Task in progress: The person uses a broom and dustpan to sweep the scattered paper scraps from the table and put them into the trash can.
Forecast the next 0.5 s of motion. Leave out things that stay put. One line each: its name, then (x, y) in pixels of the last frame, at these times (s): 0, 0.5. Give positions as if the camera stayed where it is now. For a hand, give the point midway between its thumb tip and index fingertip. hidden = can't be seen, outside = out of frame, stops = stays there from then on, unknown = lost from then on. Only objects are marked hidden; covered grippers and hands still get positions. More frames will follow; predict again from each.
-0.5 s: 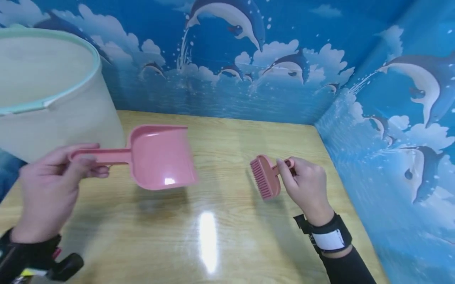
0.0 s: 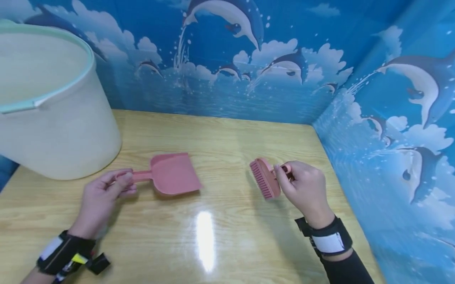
pink hand brush: (268, 177) (253, 171)
left hand: (129, 174) (135, 184)
right hand: (282, 174) (263, 176)

